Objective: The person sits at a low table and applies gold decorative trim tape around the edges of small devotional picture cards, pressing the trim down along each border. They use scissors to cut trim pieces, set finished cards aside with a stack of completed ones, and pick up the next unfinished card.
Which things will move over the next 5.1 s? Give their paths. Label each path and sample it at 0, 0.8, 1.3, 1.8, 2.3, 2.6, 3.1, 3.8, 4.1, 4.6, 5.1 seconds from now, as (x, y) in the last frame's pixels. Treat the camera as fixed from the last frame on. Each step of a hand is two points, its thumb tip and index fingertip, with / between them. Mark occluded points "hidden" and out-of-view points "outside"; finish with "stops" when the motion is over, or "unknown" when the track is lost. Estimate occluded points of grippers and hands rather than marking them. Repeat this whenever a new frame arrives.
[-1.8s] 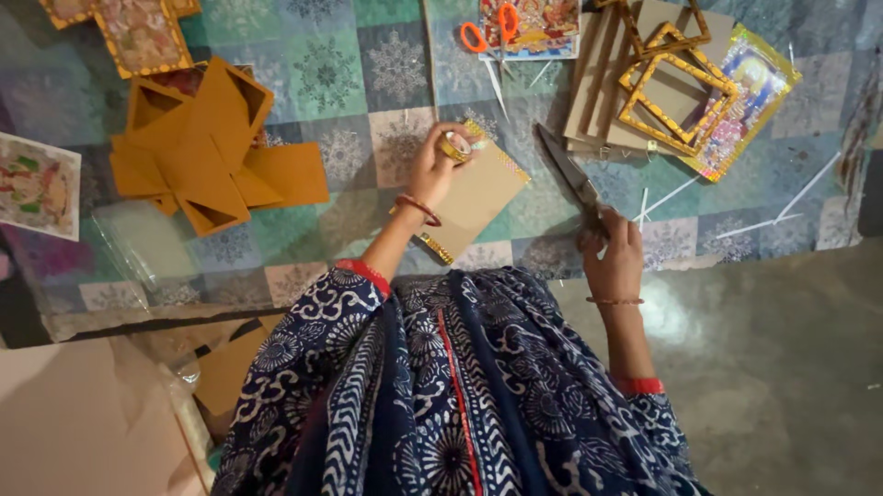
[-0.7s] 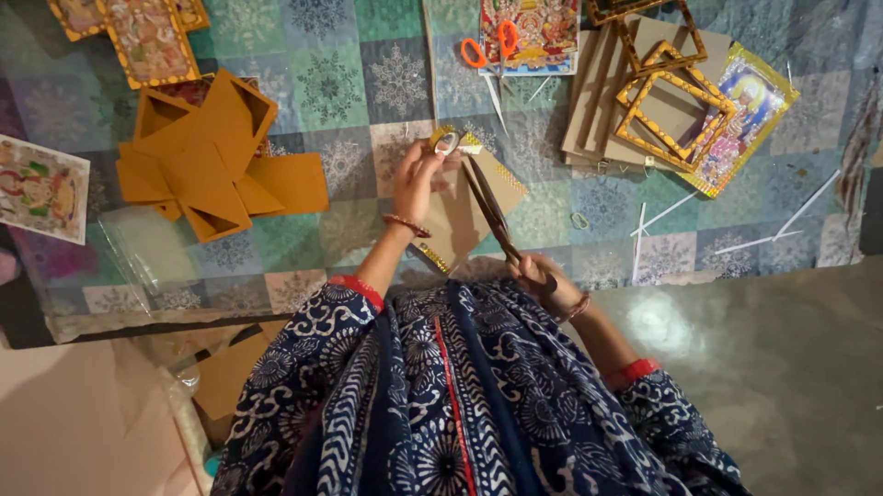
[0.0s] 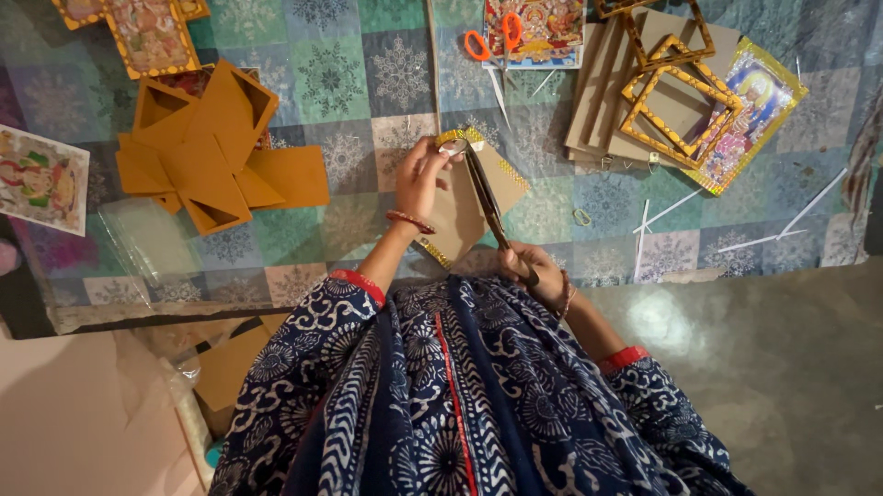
large metal scissors: (495, 220) (491, 230) (614, 233) stops
gold trim tape roll: (450, 142) (444, 145) (444, 145) (444, 144) (386, 162) (392, 194) (330, 165) (385, 184) (402, 185) (335, 191) (367, 234)
gold-edged cardboard picture card: (466, 198) (466, 198) (466, 198) (466, 198) (466, 198) (462, 197) (429, 189) (444, 170) (460, 170) (443, 179) (432, 190)
left hand: (442, 152)/(450, 144) (437, 151)/(445, 143) (435, 150)/(443, 142) (434, 142)/(442, 134) (380, 168)/(383, 159) (389, 190)/(397, 184) (324, 177)/(333, 161) (375, 189)/(381, 176) (394, 191)/(402, 181) (322, 196)/(337, 189) (364, 229)/(389, 221)
right hand: (509, 253)/(508, 271) (513, 269)/(504, 279) (614, 271)/(627, 267) (449, 194)/(479, 134) (508, 225)/(551, 183) (505, 189)/(531, 161) (464, 229)/(452, 229) (477, 221)/(507, 195) (471, 201)/(480, 180) (446, 253)/(448, 211) (365, 269)/(374, 234)

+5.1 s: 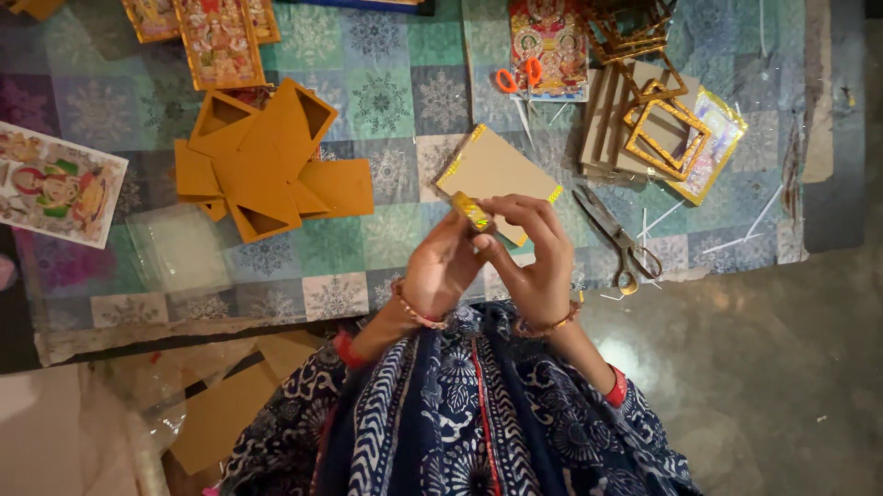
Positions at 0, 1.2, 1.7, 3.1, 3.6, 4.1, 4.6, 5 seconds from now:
gold trim tape roll: (470, 212) (518, 225) (532, 221) (534, 234) (537, 234) (540, 234) (525, 234) (518, 236)
left hand: (457, 214)/(480, 206) (499, 225)/(520, 230) (525, 241)/(524, 219) (518, 279)/(537, 262) (519, 276)/(532, 259) (528, 255)/(502, 229) (524, 267)/(523, 241) (507, 256)/(513, 242)
right hand: (476, 239)/(491, 205) (496, 261)/(512, 190) (510, 238)/(531, 190) (510, 260)/(539, 207) (512, 265)/(542, 205) (515, 266)/(554, 205) (547, 246)/(564, 208) (551, 239)/(562, 231)

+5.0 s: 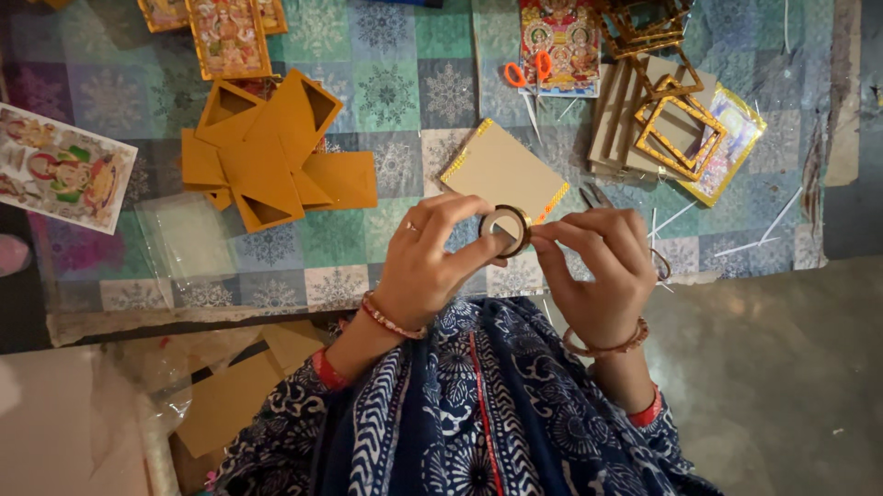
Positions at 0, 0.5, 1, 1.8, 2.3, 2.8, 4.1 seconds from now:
gold trim tape roll: (505, 231) (491, 221) (435, 209) (416, 163) (418, 168) (417, 174) (412, 172)
left hand: (494, 252)/(499, 237) (491, 248)/(480, 229) (455, 214)/(432, 207) (437, 172)/(415, 166) (433, 172)/(413, 165) (433, 177)/(417, 163) (433, 179)/(424, 171)
right hand: (539, 235)/(549, 226) (526, 256)/(531, 252) (541, 237)/(532, 243) (483, 209)/(477, 215) (478, 206)/(478, 213) (477, 206)/(478, 212) (446, 189)/(453, 170)

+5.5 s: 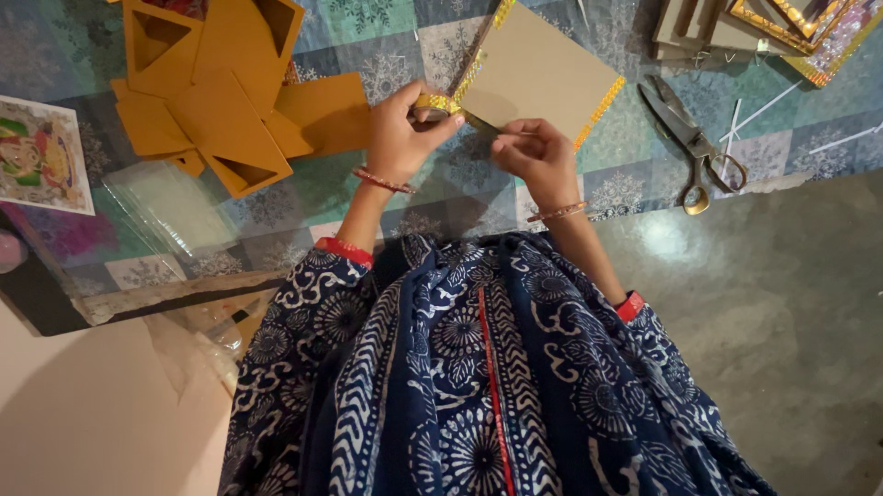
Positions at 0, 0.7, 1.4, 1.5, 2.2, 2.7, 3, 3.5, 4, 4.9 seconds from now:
gold trim tape roll: (435, 105) (428, 83) (435, 87) (436, 87) (441, 90) (444, 90) (440, 92) (438, 93) (438, 92) (429, 91)
left hand: (460, 119)/(442, 109) (457, 88)/(421, 88) (456, 92)/(425, 84) (458, 92)/(428, 80) (460, 96)/(437, 81) (463, 94)/(437, 86) (463, 97)/(435, 83) (457, 99)/(433, 87) (458, 100)/(433, 88) (456, 94)/(421, 99)
right hand: (499, 145)/(508, 127) (511, 127)/(530, 111) (507, 126)/(539, 108) (507, 126)/(539, 108) (514, 122)/(544, 105) (515, 123)/(545, 104) (516, 126)/(544, 102) (515, 123)/(540, 99) (514, 133)/(527, 101) (482, 165)/(537, 64)

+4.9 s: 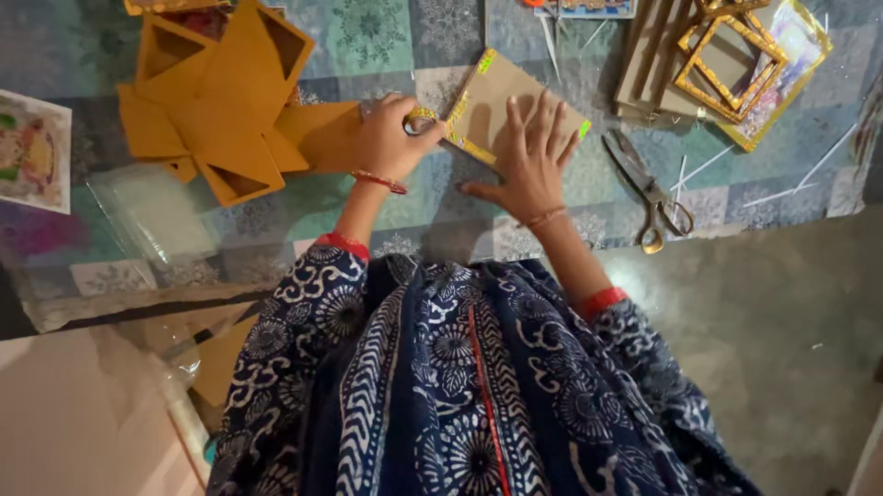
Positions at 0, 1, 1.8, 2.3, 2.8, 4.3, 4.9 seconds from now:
gold trim tape roll: (419, 118) (513, 97) (473, 86) (486, 90) (489, 91) (510, 131) hidden
gold-edged cardboard picture card: (515, 120) (517, 161) (467, 184) (467, 182) (478, 188) stops
left hand: (444, 123)/(411, 125) (497, 124)/(519, 119) (467, 78)/(477, 93) (479, 117)/(458, 100) (489, 144)/(487, 119) (483, 139)/(484, 112) (482, 135)/(483, 110)
right hand: (464, 191)/(517, 104) (535, 163)/(539, 140) (463, 115)/(491, 64) (479, 109)/(471, 84) (484, 86)/(488, 62) (502, 129)/(504, 117) (512, 140)/(494, 133)

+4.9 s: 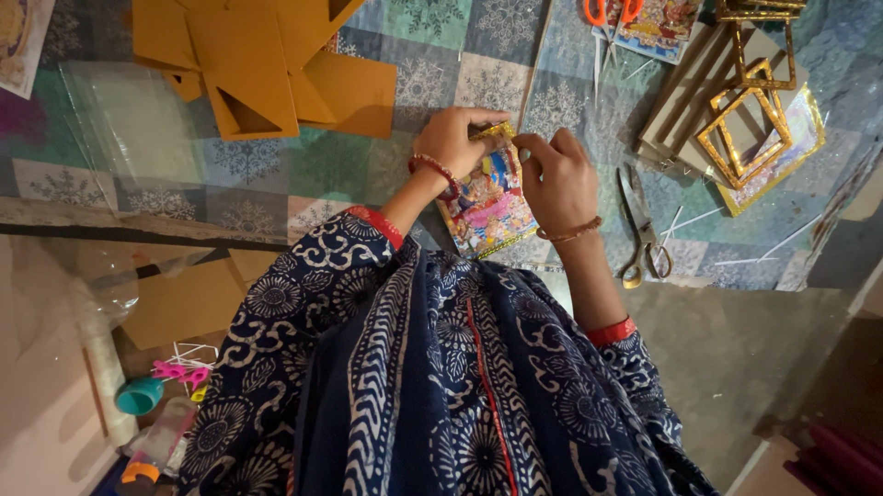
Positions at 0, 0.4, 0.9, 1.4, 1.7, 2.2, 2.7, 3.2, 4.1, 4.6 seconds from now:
left hand: (500, 140)/(507, 116) (500, 141)/(502, 114) (505, 140)/(508, 113) (501, 135)/(508, 111) (500, 136)/(504, 117) (496, 163)/(511, 136) (497, 157)/(513, 136) stops
right hand: (532, 155)/(518, 142) (528, 155)/(515, 141) (534, 158)/(517, 140) (536, 160)/(516, 139) (532, 164)/(511, 143) (531, 170)/(519, 158) (535, 179)/(527, 162) (535, 185)/(522, 162) (537, 188)/(526, 170) (536, 195)/(526, 174)

